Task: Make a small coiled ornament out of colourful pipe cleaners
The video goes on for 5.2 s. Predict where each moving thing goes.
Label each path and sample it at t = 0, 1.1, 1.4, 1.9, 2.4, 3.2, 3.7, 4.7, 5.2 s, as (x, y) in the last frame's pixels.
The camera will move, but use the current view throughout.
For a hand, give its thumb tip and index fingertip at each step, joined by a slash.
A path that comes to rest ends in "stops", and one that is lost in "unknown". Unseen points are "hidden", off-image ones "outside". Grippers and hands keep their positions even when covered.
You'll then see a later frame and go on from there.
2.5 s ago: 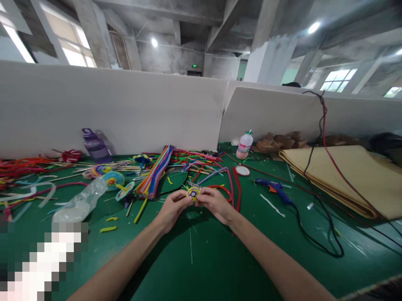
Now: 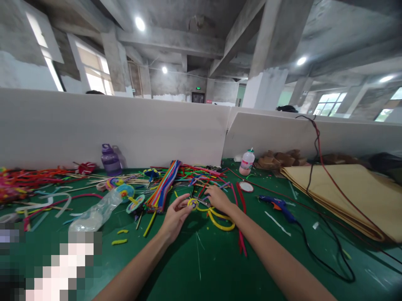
yellow and purple coiled ornament: (193, 204) (202, 210) (202, 208) (202, 211) (204, 212) (199, 208) (198, 206) (192, 205) (196, 205)
light purple pipe cleaner: (203, 183) (225, 210) (224, 209) (225, 211) (225, 211) (222, 211) (219, 209) (205, 209) (205, 208)
left hand: (192, 207)/(189, 195) (200, 212)/(199, 202) (200, 211)/(198, 196) (202, 211)/(203, 206) (203, 213)/(206, 209) (195, 205)/(198, 205) (193, 203)/(194, 203) (187, 203)/(189, 200) (189, 204)/(192, 200)
right hand: (209, 196)/(204, 195) (212, 206)/(208, 208) (211, 207)/(208, 209) (207, 211)/(206, 211) (208, 210)/(206, 212) (209, 209)/(206, 210) (208, 208)/(206, 210) (207, 211)/(200, 211) (204, 210)/(203, 212)

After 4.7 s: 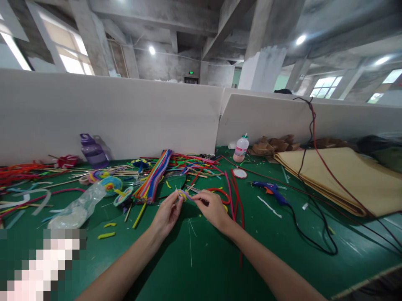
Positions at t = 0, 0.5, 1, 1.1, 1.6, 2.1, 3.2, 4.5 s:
yellow and purple coiled ornament: (183, 195) (186, 194) (193, 194) (192, 195) (189, 193) (185, 192) (190, 192) (192, 195)
light purple pipe cleaner: (194, 199) (194, 198) (203, 193) (202, 193) (200, 192) (197, 194) (201, 195) (203, 196)
left hand: (177, 193)/(179, 191) (179, 194)/(182, 190) (186, 195)/(188, 199) (185, 196)/(186, 202) (184, 194)/(185, 193) (181, 194)/(182, 191) (189, 199)/(188, 197) (190, 203)/(189, 204)
right hand: (197, 200)/(191, 200) (194, 200)/(194, 201) (202, 192)/(202, 194) (202, 193)/(201, 195) (203, 192)/(200, 192) (197, 197)/(195, 197) (198, 195)/(196, 196) (200, 199)/(198, 203)

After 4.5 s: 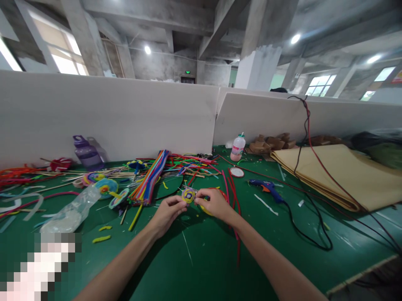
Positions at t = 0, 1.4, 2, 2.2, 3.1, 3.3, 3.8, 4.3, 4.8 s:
yellow and purple coiled ornament: (188, 196) (179, 190) (181, 191) (179, 189) (183, 192) (185, 193) (185, 194) stops
light purple pipe cleaner: (200, 196) (193, 204) (193, 208) (192, 214) (200, 212) (200, 205) (205, 207) (196, 196) (196, 198)
left hand: (187, 203)/(186, 204) (179, 196)/(179, 197) (182, 197)/(184, 199) (181, 196)/(182, 199) (186, 200)/(188, 194) (183, 197)/(183, 196) (187, 201)/(185, 200) (185, 199)/(184, 203) (187, 200)/(185, 206)
right hand: (197, 200)/(195, 203) (191, 200)/(189, 202) (188, 202)/(189, 201) (185, 201)/(187, 202) (190, 198)/(190, 201) (192, 195)/(192, 197) (192, 197)/(192, 197) (194, 197)/(192, 198) (196, 198)/(194, 200)

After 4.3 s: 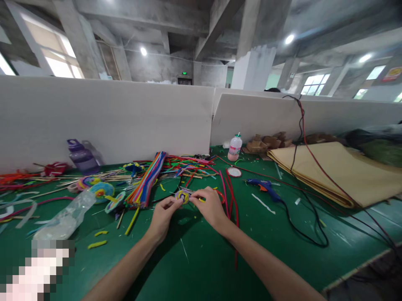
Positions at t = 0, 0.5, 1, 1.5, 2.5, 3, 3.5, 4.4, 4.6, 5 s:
yellow and purple coiled ornament: (183, 196) (184, 198) (184, 199) (189, 200) (189, 197) (191, 206) (187, 203) (180, 198) (176, 194) (175, 192)
light purple pipe cleaner: (193, 198) (193, 200) hidden hidden (197, 196) (204, 206) (199, 200) (198, 189) (195, 185) (189, 180)
left hand: (182, 201)/(181, 205) (184, 203)/(183, 208) (184, 202)/(185, 203) (179, 207)/(183, 193) (187, 206)/(190, 198) (187, 212)/(191, 209) (184, 201)/(185, 205) (177, 197)/(179, 198) (173, 196)/(174, 195) (173, 197)/(171, 195)
right hand: (191, 199)/(189, 200) (193, 200)/(191, 202) (192, 205)/(193, 207) (197, 202)/(197, 207) (200, 195)/(199, 199) (198, 202)/(201, 204) (197, 200)/(196, 205) (209, 185)/(206, 186) (208, 190)/(208, 189) (206, 203)/(206, 193)

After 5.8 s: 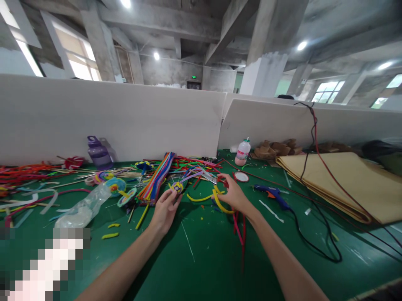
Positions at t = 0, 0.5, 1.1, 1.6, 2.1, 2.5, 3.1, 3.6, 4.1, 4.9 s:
yellow and purple coiled ornament: (177, 188) (176, 187) (184, 191) (185, 192) (182, 189) (182, 190) (186, 191) (196, 202) stops
light purple pipe cleaner: (194, 175) (190, 174) (199, 178) (201, 180) (197, 176) (195, 178) (195, 178) hidden hidden hidden
scissors with red and yellow handles: (217, 186) (207, 191) (205, 192) (205, 194) (203, 193) (204, 192) (208, 195) (210, 197) stops
left hand: (176, 192)/(173, 190) (174, 191)/(172, 189) (183, 196)/(181, 195) (184, 197)/(182, 195) (182, 194)/(180, 193) (182, 194)/(179, 195) (184, 196)/(182, 193) (194, 205)/(195, 202) (194, 203)/(194, 200) (193, 201)/(192, 204)
right hand: (216, 194)/(218, 176) (208, 205)/(208, 182) (205, 203)/(205, 183) (206, 203)/(205, 187) (204, 202)/(204, 190) (201, 205)/(205, 186) (212, 200)/(212, 189) (202, 198)/(202, 199) stops

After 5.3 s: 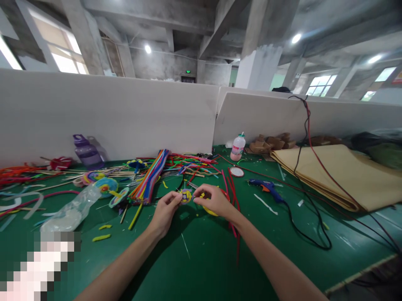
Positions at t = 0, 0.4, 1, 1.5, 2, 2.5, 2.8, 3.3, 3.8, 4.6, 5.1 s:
left hand: (183, 196)/(183, 200) (184, 197)/(184, 201) (185, 198)/(182, 197) (183, 197)/(180, 197) (184, 198)/(180, 197) (189, 202)/(185, 200) (189, 201)/(184, 200) (186, 199)/(183, 197) (190, 205)/(184, 185) (189, 209)/(193, 196) (187, 210)/(191, 198)

